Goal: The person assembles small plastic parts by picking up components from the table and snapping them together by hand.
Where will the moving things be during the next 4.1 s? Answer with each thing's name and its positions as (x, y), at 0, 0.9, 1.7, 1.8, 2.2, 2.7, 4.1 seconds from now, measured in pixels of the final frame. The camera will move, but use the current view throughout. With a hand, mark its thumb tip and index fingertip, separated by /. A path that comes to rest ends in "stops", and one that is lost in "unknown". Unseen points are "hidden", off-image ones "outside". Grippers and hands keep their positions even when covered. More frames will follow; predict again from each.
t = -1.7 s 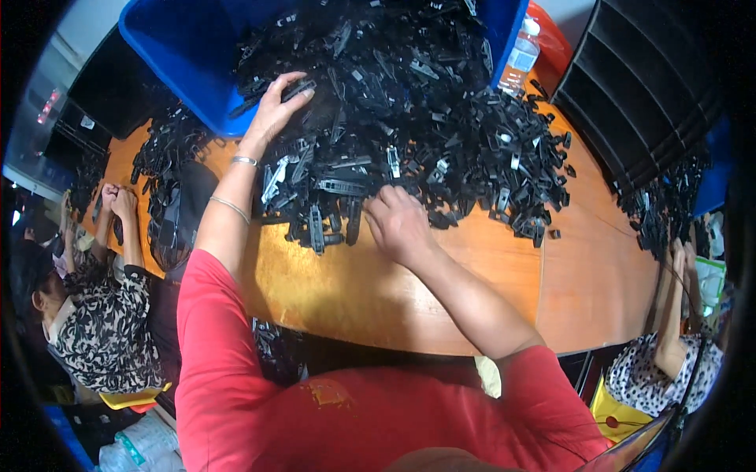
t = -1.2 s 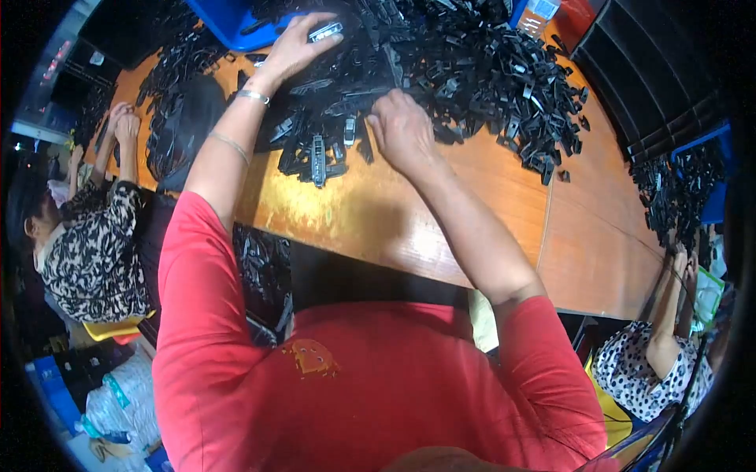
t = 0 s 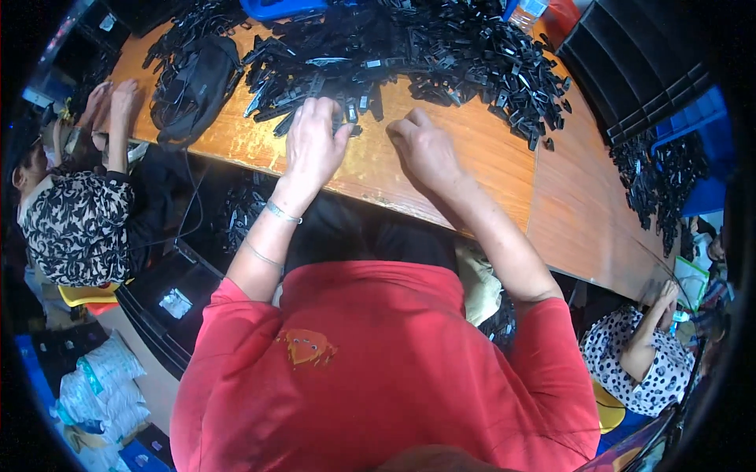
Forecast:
long black plastic clip: hidden (335, 144) (350, 164) (349, 166) (270, 193) hidden hidden
small black plastic cap: hidden (389, 160) (371, 159) (359, 163) hidden hidden hidden
long black plastic clip: hidden hidden (335, 131) (335, 131) (335, 131) (339, 137) (349, 157)
small black plastic cap: hidden hidden hidden hidden hidden (438, 105) (362, 154)
left hand: (346, 128)/(335, 114) (344, 158)/(331, 137) (344, 173)/(340, 162) (349, 173)/(342, 161) (253, 196)/(255, 184) (330, 143)/(329, 129) (349, 165)/(342, 156)
right hand: (394, 137)/(395, 132) (391, 168)/(391, 155) (376, 167)/(374, 153) (368, 166)/(366, 155) (403, 138)/(404, 130) (439, 113)/(449, 99) (368, 164)/(366, 152)

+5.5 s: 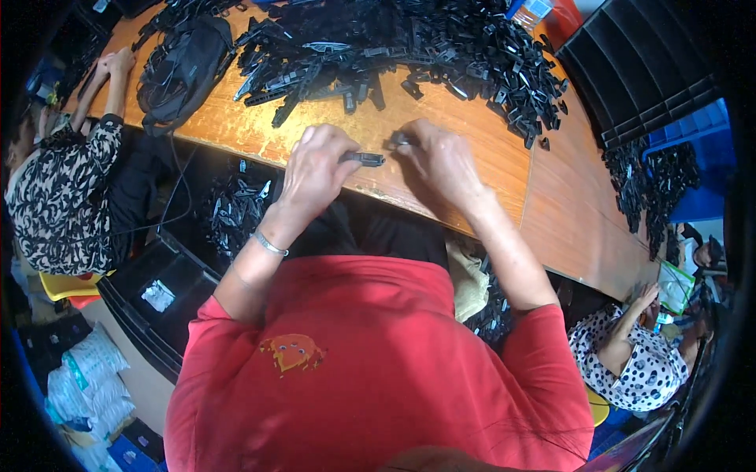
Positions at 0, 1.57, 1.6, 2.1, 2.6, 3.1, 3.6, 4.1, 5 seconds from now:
long black plastic clip: hidden (342, 93) (341, 96) (348, 144) (350, 159) (348, 156) hidden hidden hidden
small black plastic cap: hidden hidden hidden (404, 143) (384, 151) (361, 157) hidden hidden hidden
long black plastic clip: hidden hidden hidden (361, 125) (361, 125) (361, 125) (361, 125) (425, 115) (381, 157)
left hand: (354, 167)/(352, 149) (332, 105)/(329, 91) (333, 107)/(329, 94) (342, 153)/(336, 143) (343, 167)/(343, 148) (348, 165)/(344, 152) (260, 174)/(258, 157) (416, 127)/(415, 114) (364, 167)/(363, 156)
right hand: (403, 150)/(406, 137) (409, 101)/(414, 94) (407, 105)/(411, 96) (407, 152)/(413, 140) (387, 162)/(391, 148) (373, 165)/(372, 156) (419, 128)/(423, 123) (451, 99)/(454, 93) (433, 157)/(429, 147)

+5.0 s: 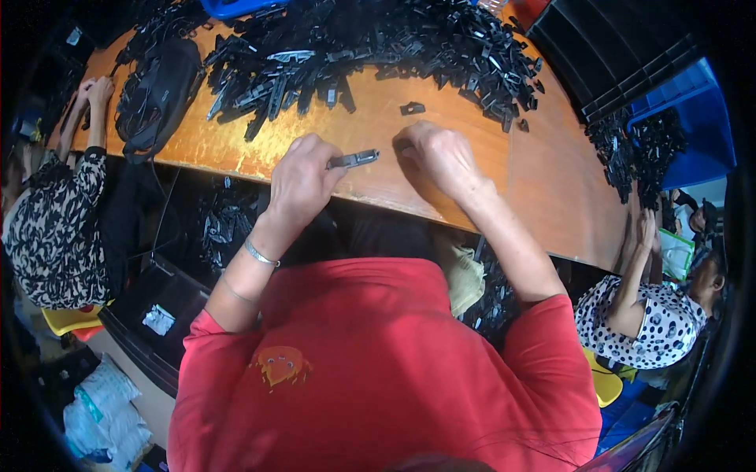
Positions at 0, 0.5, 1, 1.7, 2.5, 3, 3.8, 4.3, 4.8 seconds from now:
long black plastic clip: (353, 159) (351, 161) (296, 183) hidden hidden hidden hidden hidden hidden
small black plastic cap: (403, 144) (372, 155) (312, 183) hidden hidden hidden hidden hidden hidden
long black plastic clip: hidden hidden hidden (308, 106) (323, 143) (314, 149) hidden hidden hidden
small black plastic cap: (412, 109) (412, 109) (412, 109) (400, 116) (338, 136) (323, 147) hidden hidden hidden
long black plastic clip: hidden hidden hidden hidden hidden hidden (330, 96) (323, 128) (333, 140)
small black plastic cap: hidden hidden hidden hidden hidden hidden hidden (380, 113) (392, 138)
left hand: (340, 171)/(337, 161) (340, 172)/(335, 162) (276, 190)/(275, 178) (300, 116)/(296, 105) (318, 152)/(313, 144) (307, 158)/(303, 150) (326, 94)/(312, 92) (313, 138)/(311, 135) (325, 149)/(322, 133)
right hand: (408, 153)/(402, 144) (375, 164)/(375, 149) (349, 177)/(347, 166) (405, 130)/(405, 124) (346, 141)/(346, 126) (330, 155)/(328, 144) (393, 85)/(392, 79) (371, 126)/(385, 112) (388, 148)/(395, 135)

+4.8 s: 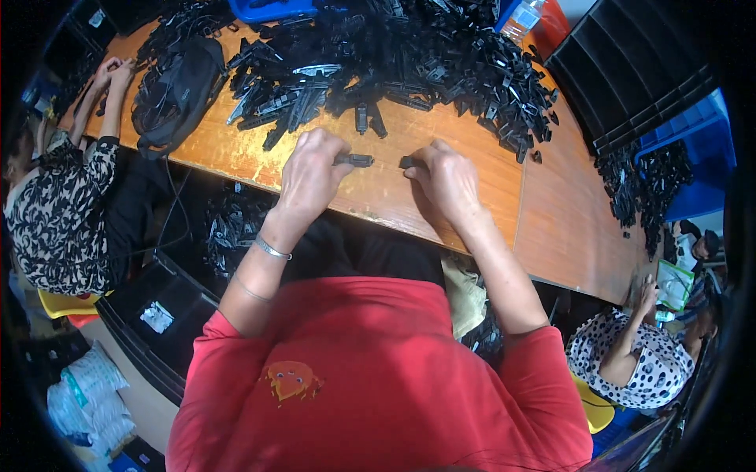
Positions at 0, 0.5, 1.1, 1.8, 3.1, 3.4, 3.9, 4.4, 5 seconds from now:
long black plastic clip: (352, 159) (344, 161) (258, 200) hidden hidden hidden hidden hidden hidden
small black plastic cap: (410, 162) (366, 157) hidden hidden hidden hidden hidden hidden hidden
long black plastic clip: (361, 117) (361, 117) (361, 117) (362, 101) (359, 156) (360, 164) (358, 162) hidden hidden
small black plastic cap: hidden hidden hidden hidden (419, 161) (380, 159) (369, 161) hidden hidden
long black plastic clip: hidden hidden hidden hidden (345, 119) (345, 119) (345, 119) (345, 119) (357, 156)
left hand: (343, 167)/(342, 152) (340, 168)/(336, 154) (244, 210)/(243, 193) (364, 143)/(369, 127) (348, 167)/(346, 156) (352, 172)/(352, 160) (349, 171)/(350, 160) (294, 146)/(293, 129) (348, 166)/(353, 149)
right hand: (405, 171)/(413, 159) (368, 166)/(371, 154) (405, 160)/(406, 155) (434, 109)/(432, 102) (420, 170)/(422, 160) (385, 169)/(387, 153) (372, 171)/(373, 158) (436, 115)/(445, 101) (442, 154)/(448, 147)

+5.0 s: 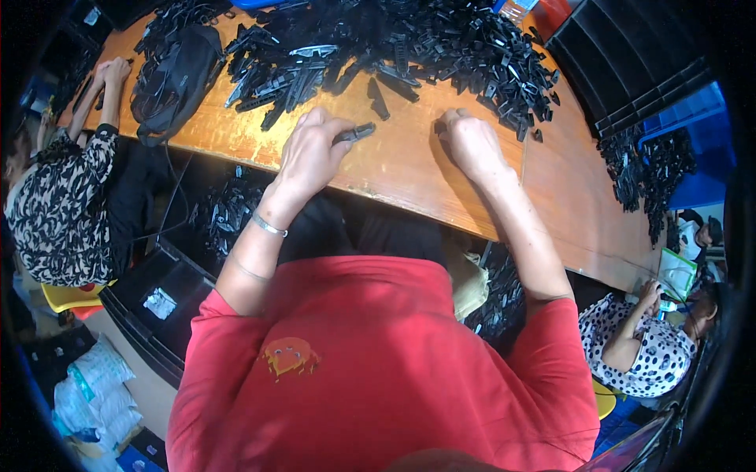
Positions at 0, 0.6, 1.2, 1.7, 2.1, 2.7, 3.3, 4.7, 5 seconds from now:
small black plastic cap: (442, 127) (370, 132) hidden hidden hidden hidden hidden hidden hidden
long black plastic clip: (378, 99) (378, 99) (378, 99) (379, 107) (379, 115) (356, 123) (318, 142) hidden hidden
small black plastic cap: hidden hidden hidden hidden (419, 117) (376, 119) (332, 144) hidden hidden
left hand: (346, 144)/(351, 126) (343, 147)/(337, 135) (231, 163)/(236, 150) (369, 106)/(380, 95) (375, 125)/(378, 111) (347, 130)/(345, 117) (301, 152)/(297, 144) (376, 131)/(373, 126) (376, 135)/(376, 130)
right hand: (441, 131)/(446, 124) (373, 142)/(376, 126) (420, 120)/(424, 114) (446, 109)/(449, 102) (407, 130)/(414, 112) (378, 128)/(384, 114) (362, 148)/(365, 140) (442, 89)/(453, 83) (443, 102)/(448, 95)

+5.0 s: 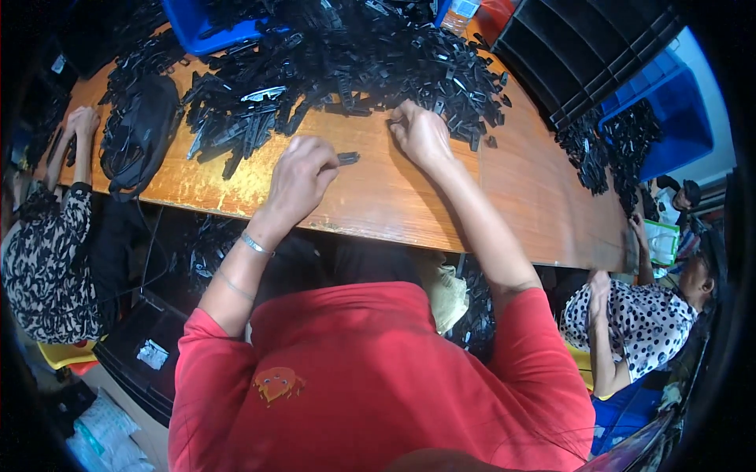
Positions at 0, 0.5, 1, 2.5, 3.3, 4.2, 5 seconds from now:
small black plastic cap: (393, 119) (362, 164) (358, 152) hidden hidden hidden hidden
long black plastic clip: hidden hidden hidden (357, 124) (346, 172) (330, 168) hidden
small black plastic cap: hidden (418, 134) (418, 134) (402, 154) (397, 164) (343, 166) hidden
left hand: (334, 170)/(332, 165) (350, 171)/(347, 169) (327, 167)/(324, 153) (341, 122)/(336, 119) (336, 165)/(347, 156) (328, 176)/(322, 167) (296, 144)/(308, 129)
right hand: (396, 126)/(400, 119) (352, 177)/(356, 163) (360, 163)/(361, 147) (404, 164)/(404, 153) (407, 171)/(406, 161) (346, 175)/(346, 163) (392, 118)/(384, 112)

